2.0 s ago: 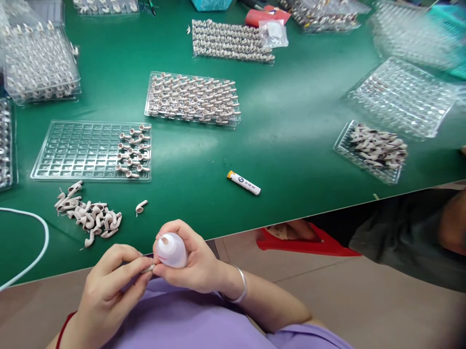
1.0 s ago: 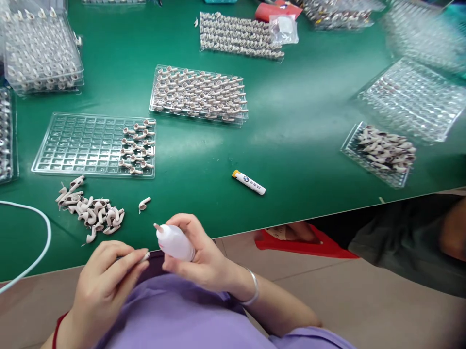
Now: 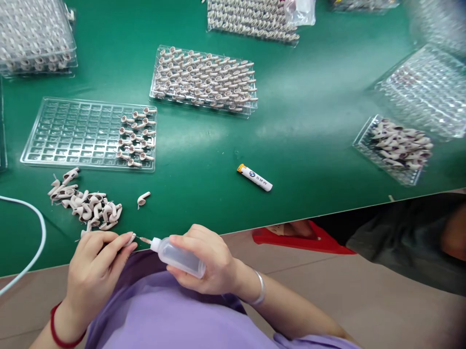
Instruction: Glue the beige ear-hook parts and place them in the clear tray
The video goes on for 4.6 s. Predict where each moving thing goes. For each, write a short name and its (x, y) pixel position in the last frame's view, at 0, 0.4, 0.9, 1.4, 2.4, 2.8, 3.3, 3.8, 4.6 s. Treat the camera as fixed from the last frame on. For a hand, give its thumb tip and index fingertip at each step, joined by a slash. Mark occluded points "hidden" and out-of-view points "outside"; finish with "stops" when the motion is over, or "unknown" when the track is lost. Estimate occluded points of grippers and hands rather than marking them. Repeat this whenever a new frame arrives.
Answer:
translucent glue bottle: (178, 256) (179, 256) (183, 268) (161, 279) (163, 278) (202, 229) (204, 224) (205, 222) (188, 220)
beige ear-hook part: (131, 238) (131, 238) (140, 262) (144, 260) (147, 258) (142, 256) (117, 100) (123, 103) (126, 104)
beige ear-hook part: (143, 199) (143, 199) (143, 199) (143, 199) (143, 199) (143, 199) (143, 199) (143, 199) (160, 227)
left hand: (127, 244)/(133, 236) (127, 244)/(133, 236) (137, 269)/(144, 258) (150, 258)/(154, 261) (152, 260)/(154, 260) (142, 255)/(144, 251) (112, 96)/(119, 102) (123, 109)/(125, 111) (155, 226)/(158, 225)
right hand: (172, 265)/(169, 241) (172, 264)/(168, 240) (173, 266)/(169, 244) (162, 260)/(154, 258) (165, 260)/(159, 258) (181, 234)/(190, 224) (182, 228)/(191, 218) (183, 228)/(193, 215) (168, 232)/(178, 211)

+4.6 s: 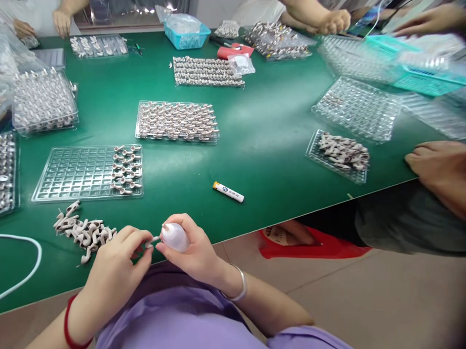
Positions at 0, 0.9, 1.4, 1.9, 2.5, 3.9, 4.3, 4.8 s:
translucent glue bottle: (175, 237) (175, 270) (177, 272) (178, 264) (173, 263) (160, 297) (158, 296) (157, 293)
beige ear-hook part: (149, 242) (153, 275) (151, 277) (151, 271) (130, 251) (142, 282) (141, 276) (141, 273)
left hand: (148, 244)/(151, 243) (161, 281)/(161, 283) (160, 284)/(156, 288) (152, 276)/(155, 278) (128, 260)/(131, 255) (146, 290)/(152, 285) (150, 282)/(155, 289) (149, 278)/(153, 286)
right hand: (159, 248)/(166, 229) (162, 287)/(162, 263) (160, 293)/(163, 265) (159, 291)/(165, 255) (171, 274)/(168, 250) (158, 283)/(151, 278) (158, 279)/(153, 279) (160, 275)/(153, 277)

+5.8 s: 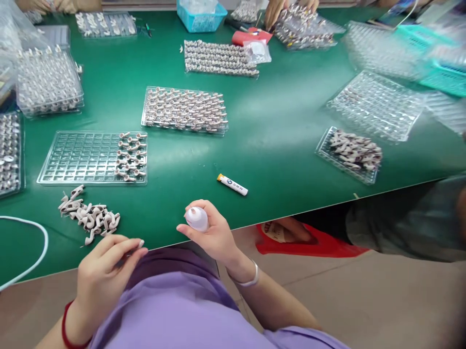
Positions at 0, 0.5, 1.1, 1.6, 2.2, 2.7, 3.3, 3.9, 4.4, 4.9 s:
translucent glue bottle: (197, 219) (196, 219) (196, 219) (196, 218) (197, 220) (196, 219) (196, 219) (176, 238) (170, 250) (174, 252)
beige ear-hook part: (140, 244) (111, 132) (108, 132) (115, 137) (120, 140) stops
beige ear-hook part: hidden hidden hidden hidden hidden hidden (122, 213) (137, 248) (149, 262) (150, 262)
left hand: (138, 245)/(141, 242) (106, 132)/(113, 134) (106, 133)/(107, 132) (108, 138)/(112, 136) (113, 183)/(110, 187) (116, 217)/(115, 222) (129, 211)/(126, 217) (133, 255)/(141, 246) (145, 265)/(152, 259) (147, 266)/(155, 259)
right hand: (178, 226)/(188, 215) (178, 224)/(187, 216) (178, 224)/(187, 216) (177, 224)/(186, 216) (179, 225)/(187, 216) (178, 225)/(187, 216) (178, 225)/(186, 215) (160, 251)/(162, 225) (154, 270)/(155, 245) (154, 271)/(159, 249)

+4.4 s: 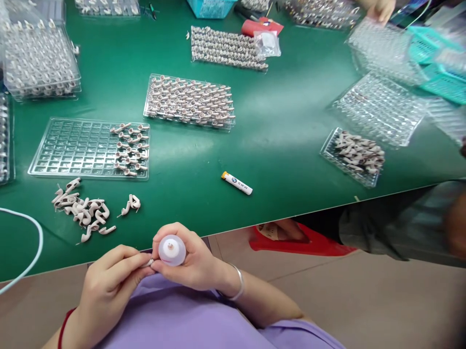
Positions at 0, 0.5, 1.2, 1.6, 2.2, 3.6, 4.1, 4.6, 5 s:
translucent glue bottle: (173, 250) (177, 253) (171, 249) (170, 249) (170, 250) (153, 275) (151, 274) (196, 221) (194, 222)
beige ear-hook part: (149, 263) (151, 263) (125, 240) (126, 239) (126, 238) (142, 258) (141, 255) (138, 249) (105, 153)
left hand: (145, 266)/(153, 260) (147, 266)/(156, 260) (126, 244)/(128, 239) (127, 243)/(128, 239) (126, 243)/(129, 238) (151, 265)/(151, 261) (148, 260)/(151, 264) (135, 256)/(140, 250) (103, 154)/(107, 154)
right hand: (154, 271)/(157, 245) (155, 272)/(160, 249) (167, 262)/(165, 237) (166, 262)/(164, 236) (166, 263)/(164, 236) (159, 260)/(152, 259) (158, 259)/(151, 258) (177, 229)/(188, 215) (176, 227)/(186, 215)

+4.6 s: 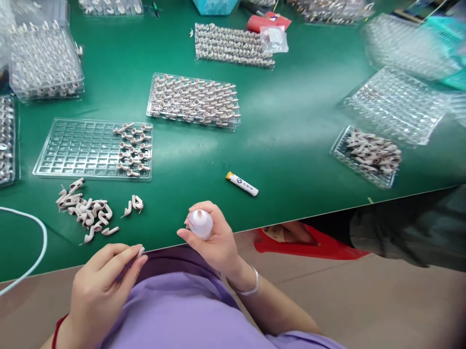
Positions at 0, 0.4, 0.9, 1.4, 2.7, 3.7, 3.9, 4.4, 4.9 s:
translucent glue bottle: (199, 223) (197, 224) (198, 225) (198, 224) (178, 238) (166, 246) (168, 253) (171, 259) (171, 259)
beige ear-hook part: (141, 251) (108, 154) (114, 137) (120, 141) stops
beige ear-hook part: hidden hidden hidden hidden (138, 236) (146, 259) (148, 266) (151, 271) (151, 271)
left hand: (138, 258)/(143, 252) (106, 155)/(110, 155) (111, 134)/(112, 135) (140, 200)/(125, 204) (132, 241)/(136, 234) (140, 263)/(147, 256) (141, 267)/(149, 263) (140, 273)/(153, 268) (140, 273)/(153, 267)
right hand: (180, 231)/(191, 217) (179, 228)/(189, 217) (180, 229)/(190, 216) (180, 227)/(190, 217) (166, 249)/(168, 225) (155, 265)/(159, 236) (158, 275)/(161, 242) (161, 288)/(161, 248) (161, 289)/(164, 248)

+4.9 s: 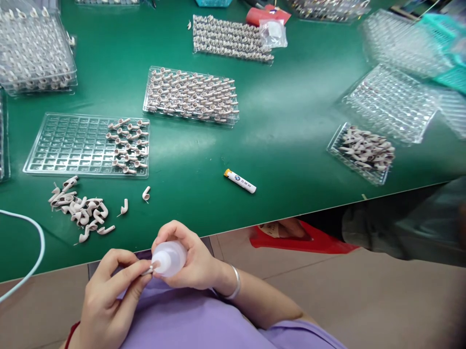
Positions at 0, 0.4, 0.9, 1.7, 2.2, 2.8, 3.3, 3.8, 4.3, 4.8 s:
translucent glue bottle: (168, 258) (169, 255) (176, 251) (173, 251) (175, 252) (154, 279) (150, 276) (149, 275) (195, 216) (194, 215)
beige ear-hook part: (148, 270) (148, 266) (129, 239) (130, 239) (129, 240) (135, 267) (139, 258) (139, 258) (137, 257) (118, 187)
left hand: (136, 272)/(150, 266) (136, 269)/(149, 260) (125, 245)/(131, 236) (126, 245)/(132, 236) (126, 244)/(131, 235) (141, 275)/(144, 269) (146, 266)/(146, 266) (144, 262)/(146, 264) (135, 267)/(139, 262) (116, 190)/(119, 189)
right hand: (158, 288)/(161, 247) (156, 285)/(162, 240) (170, 264)/(170, 239) (169, 263)/(167, 239) (171, 264)/(171, 239) (157, 268)/(151, 265) (156, 263)/(151, 263) (155, 263)/(149, 263) (175, 229)/(189, 211) (175, 225)/(187, 208)

